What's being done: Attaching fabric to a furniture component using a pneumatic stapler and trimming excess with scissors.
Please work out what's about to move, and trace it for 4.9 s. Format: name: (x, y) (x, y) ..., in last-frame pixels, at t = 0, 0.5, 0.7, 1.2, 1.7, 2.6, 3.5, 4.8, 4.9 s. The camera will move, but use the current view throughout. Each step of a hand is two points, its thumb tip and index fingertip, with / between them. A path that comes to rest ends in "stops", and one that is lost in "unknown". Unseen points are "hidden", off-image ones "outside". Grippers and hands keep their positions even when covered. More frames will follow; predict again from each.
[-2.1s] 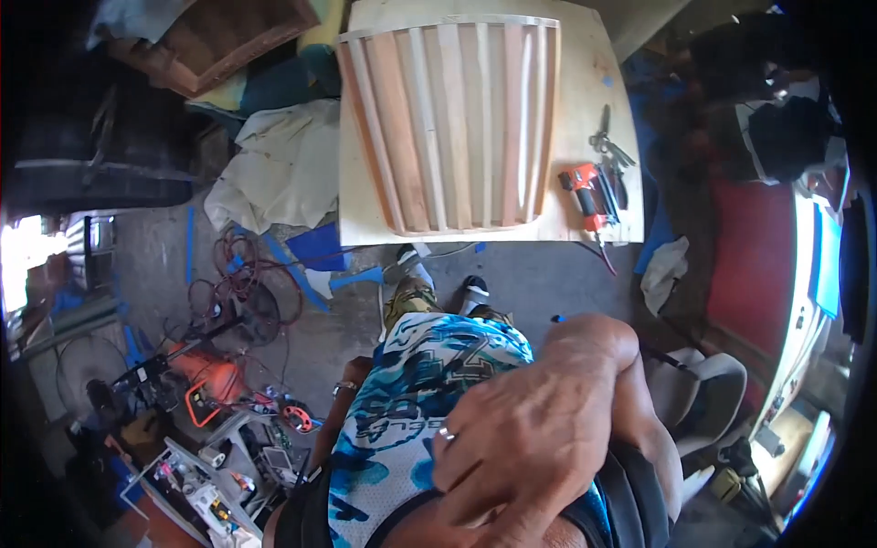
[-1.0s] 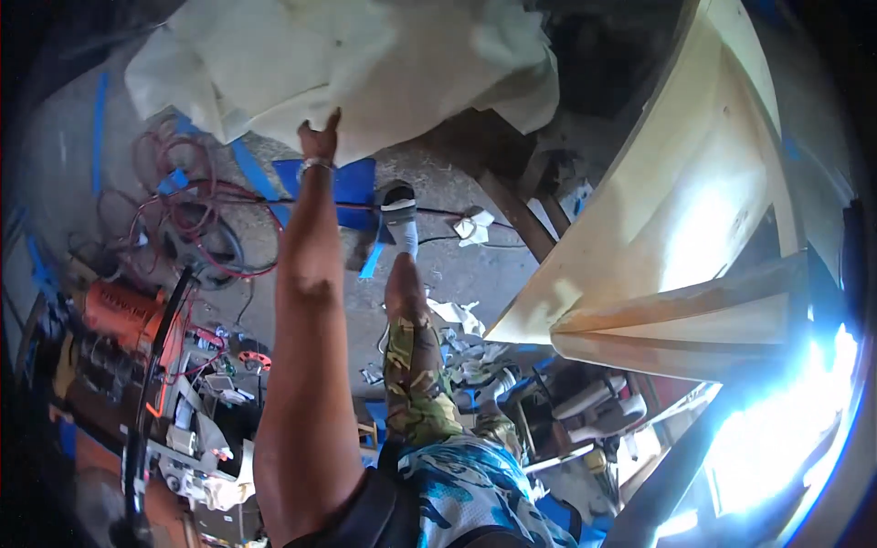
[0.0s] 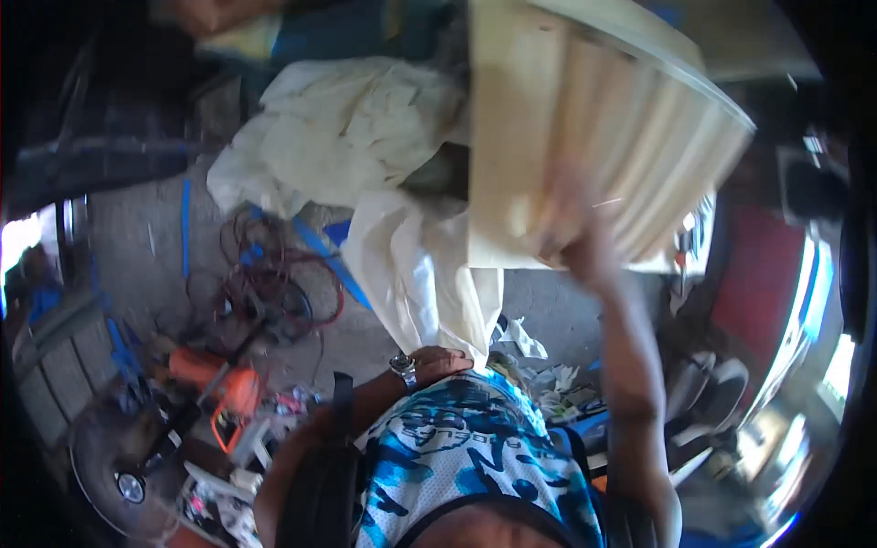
white fabric piece: (422, 281) (554, 402) (580, 401) (615, 378) (579, 376) (594, 297) (581, 300) (571, 308) (489, 258)
left hand: (462, 374)/(465, 369) (527, 435)/(530, 425) (552, 394)/(561, 386) (652, 394)/(647, 379) (487, 365)/(489, 359) (348, 173)/(339, 160) (254, 232)/(246, 212) (480, 240)/(450, 185) (492, 241)/(459, 185)
right hand: (541, 240)/(554, 185) (565, 433)/(563, 423) (617, 409)/(616, 403) (693, 422)/(739, 402) (634, 424)/(640, 407) (765, 292)/(765, 286) (744, 275)/(745, 265) (625, 365)/(618, 359) (659, 350)/(662, 338)

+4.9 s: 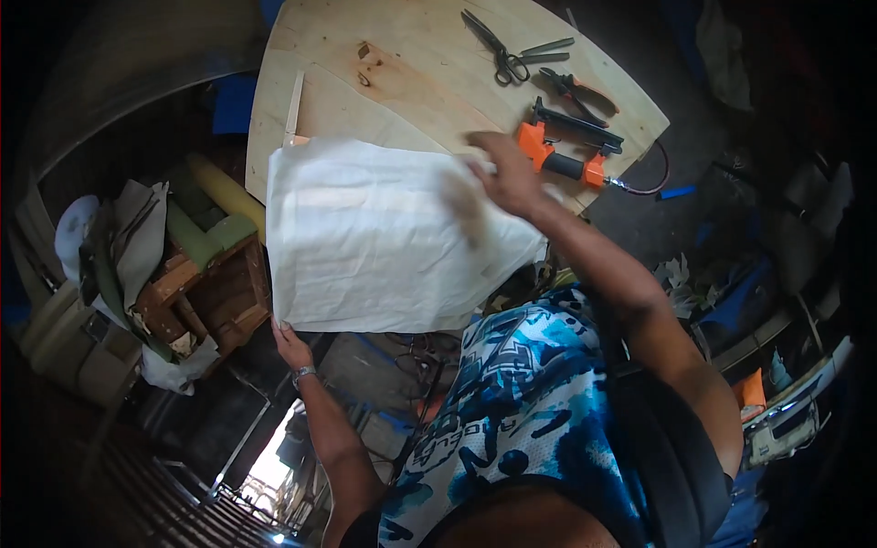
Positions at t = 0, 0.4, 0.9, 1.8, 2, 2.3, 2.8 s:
white fabric piece: (391, 240) (381, 252) (345, 291) (355, 298) (341, 304) (342, 282) (387, 241)
slatted wooden chair frame: (367, 205) (367, 205) (367, 205) (367, 205) (367, 205) (379, 213) (399, 227)
left hand: (283, 323)/(275, 316) (289, 332)/(279, 324) (291, 325)/(272, 324) (319, 314)/(318, 311) (294, 325)/(291, 320) (265, 312)/(260, 311) (297, 271)/(280, 265)
right hand: (465, 173)/(468, 151) (356, 230)/(345, 206) (302, 204)/(306, 187) (296, 139)/(279, 118) (266, 120)/(257, 95) (263, 74)/(257, 57) (555, 183)/(563, 205)

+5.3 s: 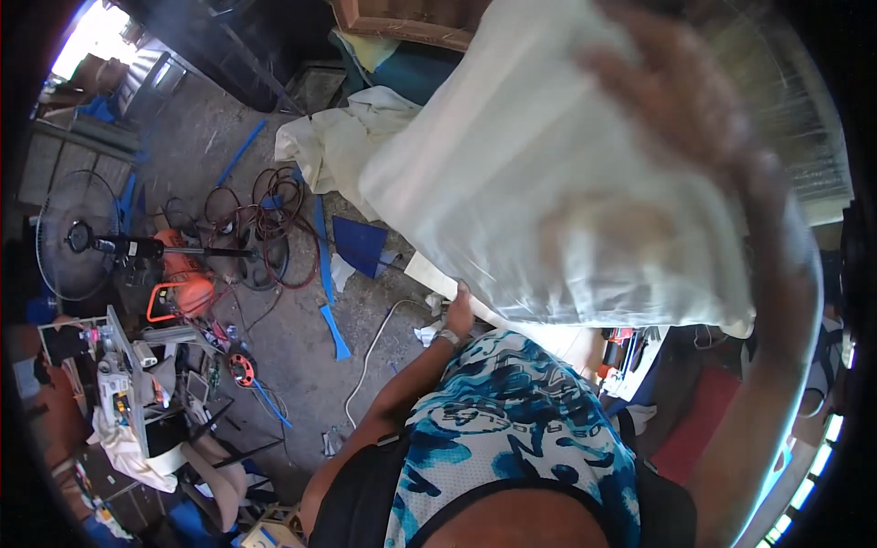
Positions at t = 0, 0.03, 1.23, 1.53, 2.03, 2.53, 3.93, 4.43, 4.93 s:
white fabric piece: (548, 192) (537, 197) (540, 285) (573, 291) (535, 319) (443, 326) (576, 350) (523, 343) (451, 325)
left hand: (455, 279)/(465, 280) (457, 287)/(459, 285) (433, 211)/(441, 183) (415, 206)/(434, 187) (284, 215)/(299, 193) (230, 301)/(222, 287) (332, 208)/(351, 183) (297, 238)/(291, 219) (305, 234)/(303, 227)
right hand: (618, 52)/(619, 29) (577, 82)/(577, 49) (657, 285)/(664, 251) (623, 320)/(627, 307) (569, 401)/(568, 383) (541, 414)/(537, 400) (755, 334)/(761, 315) (654, 367)/(658, 357) (665, 369)/(659, 360)

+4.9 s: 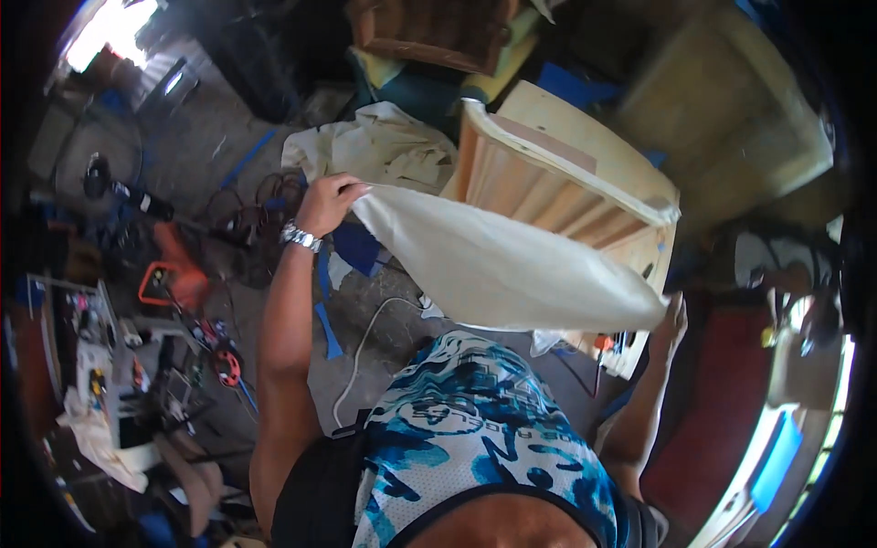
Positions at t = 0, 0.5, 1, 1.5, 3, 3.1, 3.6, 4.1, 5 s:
white fabric piece: (500, 267) (513, 242) (575, 266) (559, 256) (536, 216) (485, 212) (488, 217) (561, 223) (606, 165)
left hand: (370, 186)/(364, 185) (380, 130)/(384, 129) (383, 128)/(379, 111) (352, 124)/(352, 114) (504, 132)/(504, 117) (519, 126)/(515, 119) (531, 131)/(522, 138) (536, 95)/(534, 102) outside
right hand: (675, 300)/(667, 299) (692, 313)/(696, 304) (684, 299)/(683, 296) (653, 241)/(648, 234) (602, 139)/(597, 153) (591, 142)/(588, 156) (594, 170)/(594, 182) (593, 184)/(592, 193) (569, 160)/(570, 164)

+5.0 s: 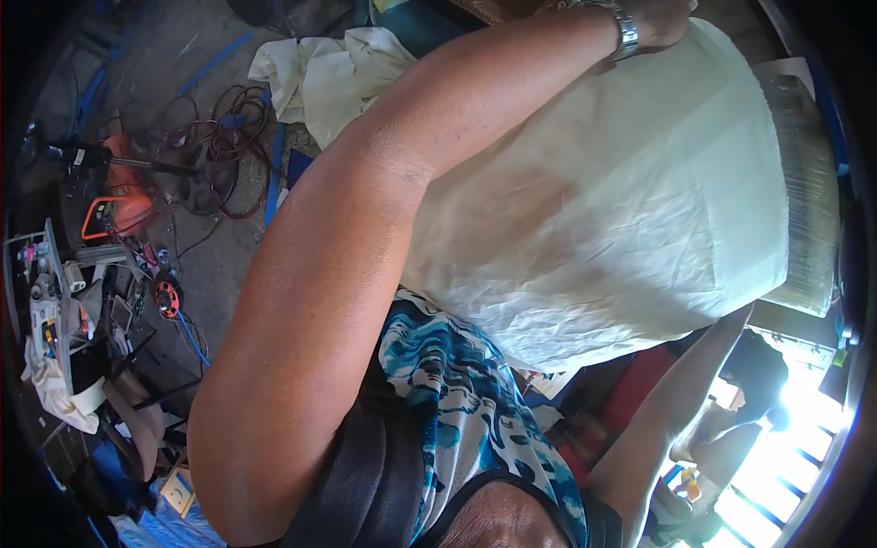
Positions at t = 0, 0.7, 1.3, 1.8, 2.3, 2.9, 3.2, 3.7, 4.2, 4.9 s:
white fabric piece: (603, 219) (634, 219) (628, 203) (633, 197) (628, 184) (628, 196) (666, 216) (620, 184) (607, 212) (640, 239)
left hand: outside outside outside outside outside outside outside outside (444, 203)/(442, 198) (416, 132)/(428, 121)
right hand: (561, 172)/(560, 172) (757, 290)/(752, 290) (795, 272)/(787, 255) (770, 257)/(760, 250) (775, 226)/(763, 213) (773, 260)/(771, 264) (793, 262)/(807, 262) (782, 255)/(794, 237) (800, 243)/(791, 242) (799, 263)/(792, 256)

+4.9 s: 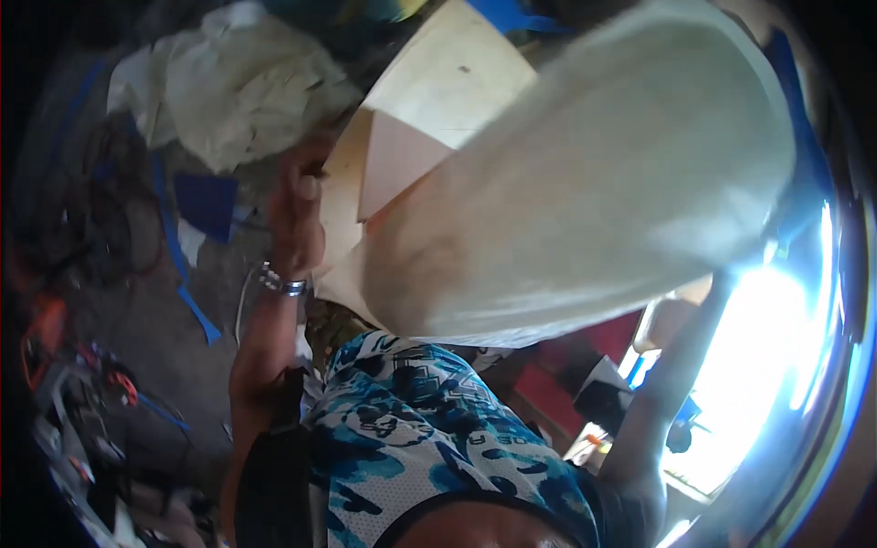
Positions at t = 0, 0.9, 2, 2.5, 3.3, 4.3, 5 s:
white fabric piece: (575, 199) (569, 216) (471, 397) (442, 445) (572, 469) (493, 406) (553, 274)
left hand: (318, 188)/(327, 155) (633, 152)/(635, 105) (467, 473)/(478, 428) unknown
right hand: (748, 226)/(740, 216) (573, 224)/(549, 204) (468, 448)/(457, 433) (509, 313)/(508, 305) (598, 462)/(617, 429) (522, 392)/(517, 377) (644, 245)/(642, 238)

